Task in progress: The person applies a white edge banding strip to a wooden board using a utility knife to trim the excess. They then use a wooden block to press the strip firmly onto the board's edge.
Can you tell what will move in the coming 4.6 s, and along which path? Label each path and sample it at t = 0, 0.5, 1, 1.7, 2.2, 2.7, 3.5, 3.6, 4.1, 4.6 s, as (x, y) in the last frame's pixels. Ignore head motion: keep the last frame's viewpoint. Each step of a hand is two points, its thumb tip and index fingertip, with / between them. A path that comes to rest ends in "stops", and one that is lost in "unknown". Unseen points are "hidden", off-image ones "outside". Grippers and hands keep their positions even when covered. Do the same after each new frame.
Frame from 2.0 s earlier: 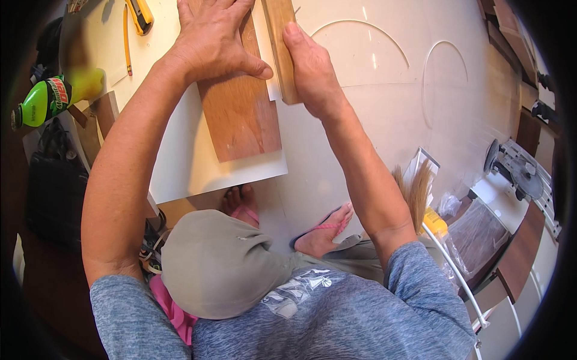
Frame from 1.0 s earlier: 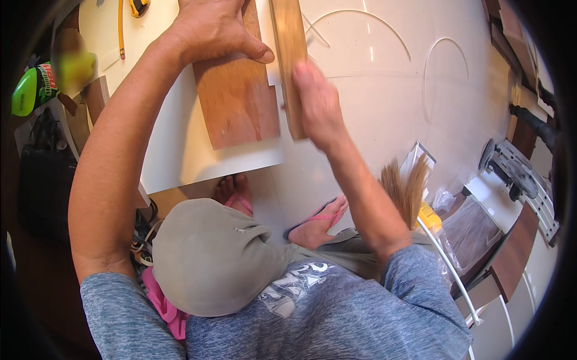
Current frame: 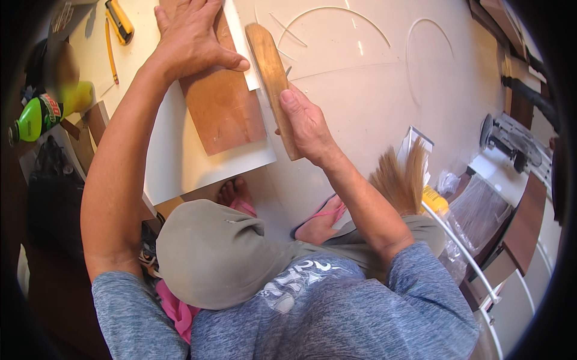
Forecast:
wooden hand plane: (274, 88) (300, 91) (291, 71) (308, 95) (314, 112) (314, 112) (314, 112) (314, 112) (307, 93) (249, 3)
white edge banding strip: (234, 22) (227, 3) (231, 8) (234, 12) (232, 13) (235, 35) (249, 79) (249, 80) (253, 95) (255, 101)
left hand: (243, 67)/outside (233, 60)/outside (251, 92)/(234, 37) (247, 97)/(239, 57) (246, 93)/(240, 54) (241, 42)/(230, 3) (241, 62)/outside (242, 60)/outside (237, 59)/outside (236, 57)/outside
right hand: (287, 89)/(274, 91) (303, 93)/(288, 98) (278, 85)/(278, 77) (300, 118)/(326, 96) (253, 127)/(275, 124) (258, 172)/(277, 171) (278, 211)/(289, 208) (284, 198)/(293, 194) (305, 113)/(315, 100) (263, 7)/(244, 19)

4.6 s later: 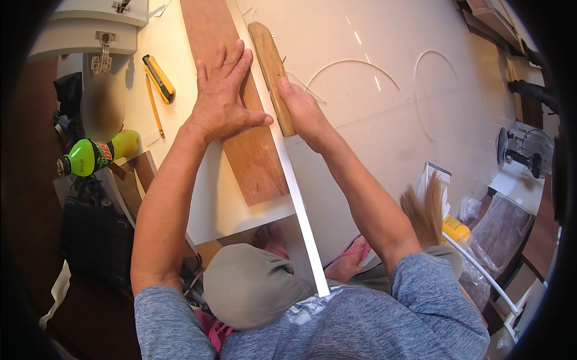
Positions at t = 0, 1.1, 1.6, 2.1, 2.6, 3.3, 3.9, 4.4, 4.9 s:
wooden hand plane: (272, 78) (274, 100) (315, 155) (319, 185) (327, 213) (334, 230) (320, 130) (300, 105) (289, 96)
white edge banding strip: (284, 160) (286, 164) (285, 154) (284, 155) (278, 143) (292, 153) (290, 153) (283, 146) (277, 144)
left hand: (265, 121)/(248, 50) (267, 121)/(247, 53) (267, 118)/(246, 50) (270, 120)/(247, 59) (265, 87)/(236, 29) (267, 98)/(245, 31) (264, 97)/(247, 30) (261, 100)/(242, 32) (261, 100)/(240, 32)
right hand: (283, 77)/(268, 85) (287, 111)/(278, 112) (310, 172)/(305, 170) (304, 222)/(302, 207) (321, 254)/(314, 234) (334, 261)/(325, 248) (300, 160)/(303, 143) (286, 140)/(289, 123) (276, 136)/(281, 123)

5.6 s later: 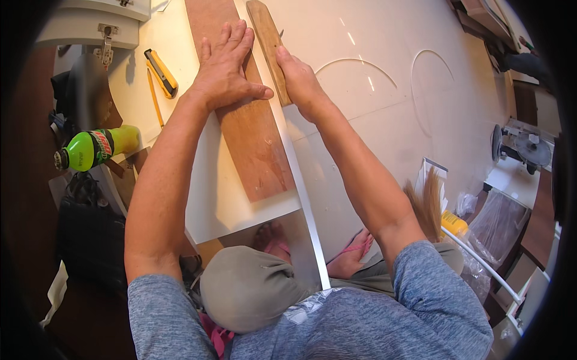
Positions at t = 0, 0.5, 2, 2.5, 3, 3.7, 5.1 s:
wooden hand plane: (271, 52) (269, 47) (271, 48) (270, 48) (272, 55) (289, 119) (265, 39)
white edge banding strip: (286, 139) (287, 143) (289, 144) (288, 146) (288, 148) (287, 154) (287, 145)
right hand: (282, 48)/(270, 59) (276, 38)/(264, 45) (280, 47)/(271, 60) (276, 41)/(265, 50) (279, 50)/(267, 62) (301, 130)/(294, 123) (271, 31)/(262, 45)

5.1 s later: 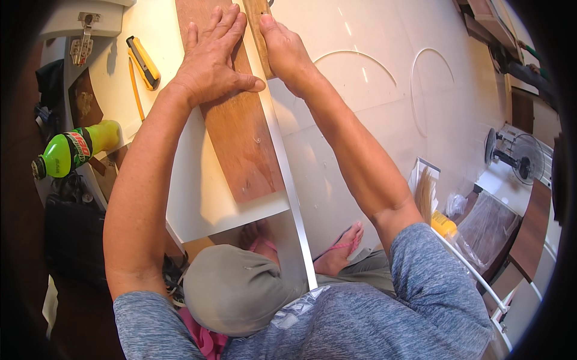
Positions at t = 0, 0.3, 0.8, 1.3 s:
wooden hand plane: (260, 25) (265, 46) (269, 65) (284, 116)
right hand: (267, 17)/(256, 32) (274, 41)/(262, 58) (281, 69)/(266, 77) (298, 132)/(289, 121)

